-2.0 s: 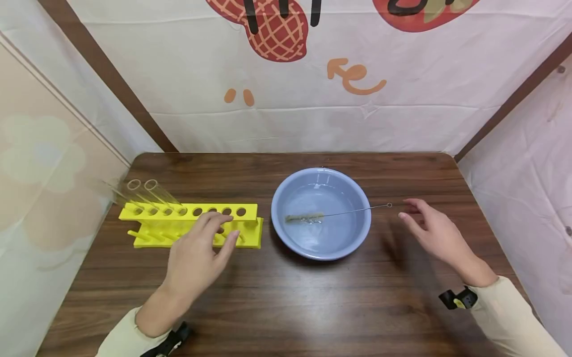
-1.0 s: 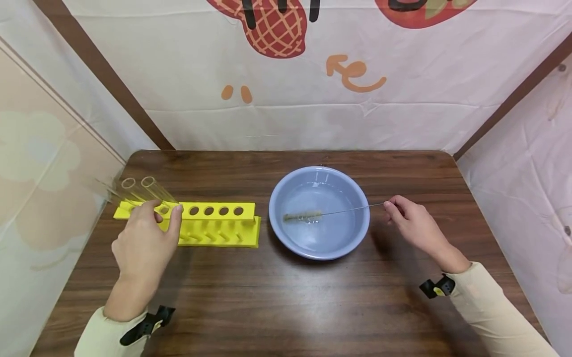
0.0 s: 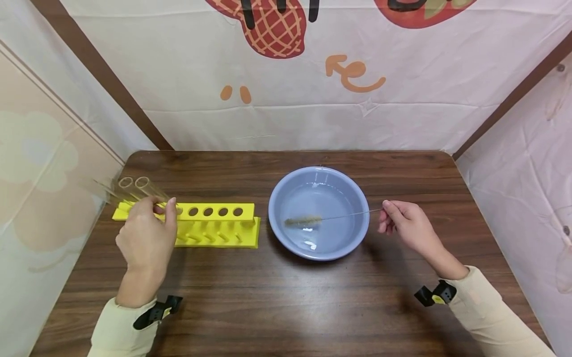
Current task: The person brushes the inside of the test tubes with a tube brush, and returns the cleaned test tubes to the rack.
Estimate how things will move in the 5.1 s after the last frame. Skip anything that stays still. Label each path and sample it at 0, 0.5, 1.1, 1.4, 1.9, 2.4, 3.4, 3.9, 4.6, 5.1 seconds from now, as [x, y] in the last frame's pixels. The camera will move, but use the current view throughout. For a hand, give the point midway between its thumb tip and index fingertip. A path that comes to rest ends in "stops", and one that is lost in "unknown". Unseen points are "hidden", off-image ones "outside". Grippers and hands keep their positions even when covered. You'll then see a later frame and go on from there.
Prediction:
wire-handled tube brush: [337, 217] [344, 218] [353, 211] [361, 204] [370, 194] [371, 190] [365, 193] [356, 192] [347, 190] [332, 191]
clear glass test tube: [162, 201] [157, 196] [164, 198] [194, 195] [231, 193] [237, 199] [250, 195] [257, 193] [267, 192] [270, 192]
left hand: [155, 205] [148, 199] [152, 197] [184, 184] [229, 188] [241, 192] [251, 191] [260, 189] [267, 189] [272, 190]
right hand: [370, 212] [380, 208] [395, 203] [404, 198] [417, 193] [419, 192] [415, 192] [405, 192] [396, 189] [379, 189]

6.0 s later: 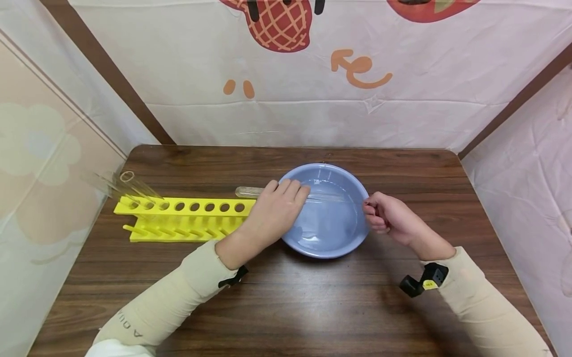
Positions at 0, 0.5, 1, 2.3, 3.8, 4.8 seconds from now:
wire-handled tube brush: [302, 197] [301, 195] [308, 196] [339, 198] [358, 200] [363, 200]
clear glass test tube: [289, 196] [286, 194] [284, 194] [272, 193] [260, 192] [258, 192]
left hand: [290, 193] [287, 191] [286, 193] [274, 195] [262, 194] [261, 196]
right hand: [359, 207] [359, 206] [363, 203] [391, 205] [417, 204] [423, 203]

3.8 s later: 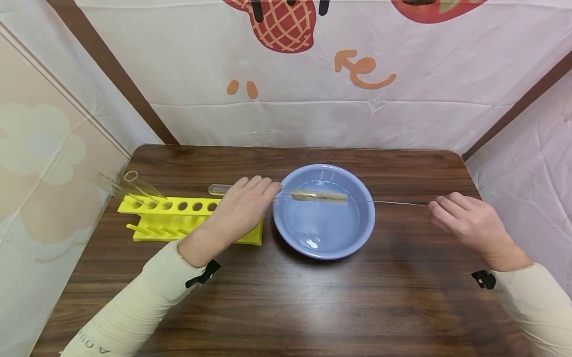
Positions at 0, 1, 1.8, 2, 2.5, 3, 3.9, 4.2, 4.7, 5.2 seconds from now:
wire-handled tube brush: [361, 201] [367, 202] [370, 201] [371, 201] [371, 199] [368, 194] [343, 191] [326, 192] [308, 191] [302, 192]
clear glass test tube: [263, 192] [261, 193] [260, 193] [260, 192] [260, 191] [258, 189] [270, 188] [277, 188] [282, 189] [287, 191]
left hand: [265, 195] [263, 196] [262, 195] [262, 194] [263, 193] [262, 191] [272, 189] [277, 190] [284, 190] [289, 193]
right hand: [421, 206] [427, 204] [431, 205] [432, 204] [433, 202] [424, 201] [396, 197] [380, 199] [360, 200] [351, 202]

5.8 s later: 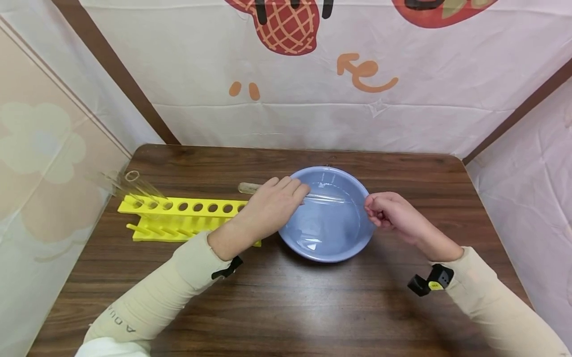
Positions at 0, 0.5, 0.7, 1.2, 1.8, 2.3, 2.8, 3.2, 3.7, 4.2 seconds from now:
wire-handled tube brush: [304, 195] [305, 195] [313, 196] [326, 198] [342, 198] [353, 198] [360, 198] [364, 198] [368, 197] [371, 197]
clear glass test tube: [291, 193] [287, 193] [285, 193] [281, 193] [277, 192] [277, 192] [276, 191] [273, 190] stops
left hand: [292, 195] [290, 197] [287, 196] [283, 196] [280, 195] [280, 195] [279, 194] [276, 193] [273, 192] [271, 193]
right hand: [358, 211] [362, 208] [366, 207] [382, 209] [401, 206] [413, 204] [419, 203] [423, 203] [426, 204] [430, 204]

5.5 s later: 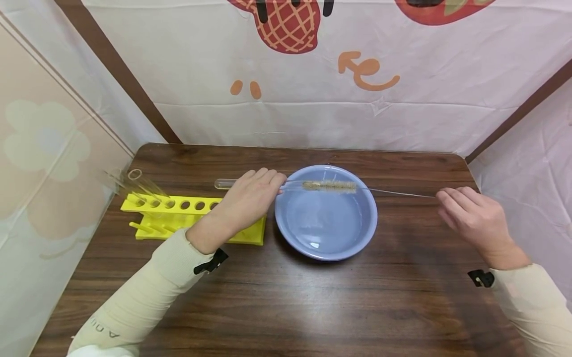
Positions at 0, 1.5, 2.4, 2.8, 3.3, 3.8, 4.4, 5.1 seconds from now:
wire-handled tube brush: [372, 189] [326, 193] [300, 194] [299, 191] [300, 192] [304, 195] [323, 196] [341, 196]
clear glass test tube: [267, 184] [279, 189] [284, 192] [285, 190] [287, 190] [286, 194] [280, 191] [276, 190]
left hand: [271, 188] [281, 192] [287, 195] [288, 193] [290, 194] [290, 197] [283, 196] [278, 194]
right hand: [429, 196] [380, 196] [353, 201] [351, 206] [354, 213] [360, 210] [379, 207] [402, 205]

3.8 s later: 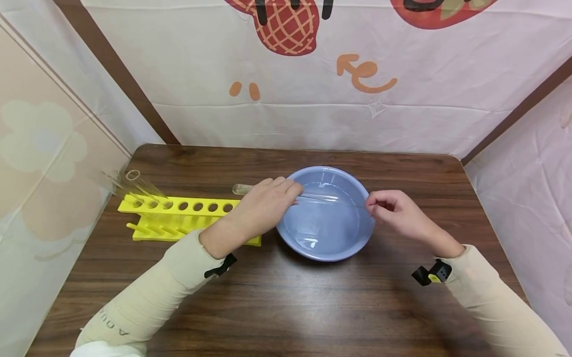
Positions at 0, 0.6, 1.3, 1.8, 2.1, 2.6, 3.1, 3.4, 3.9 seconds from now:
wire-handled tube brush: [303, 196] [321, 197] [339, 197] [350, 198] [357, 198] [366, 199] [368, 199] [369, 200] [372, 196]
clear glass test tube: [285, 194] [279, 192] [274, 191] [271, 192] stops
left hand: [288, 198] [282, 196] [277, 194] [274, 194] [272, 195] [270, 196] [268, 194] [266, 193] [271, 193]
right hand: [358, 211] [377, 208] [399, 205] [410, 206] [416, 205] [423, 205] [425, 204] [425, 205] [435, 192]

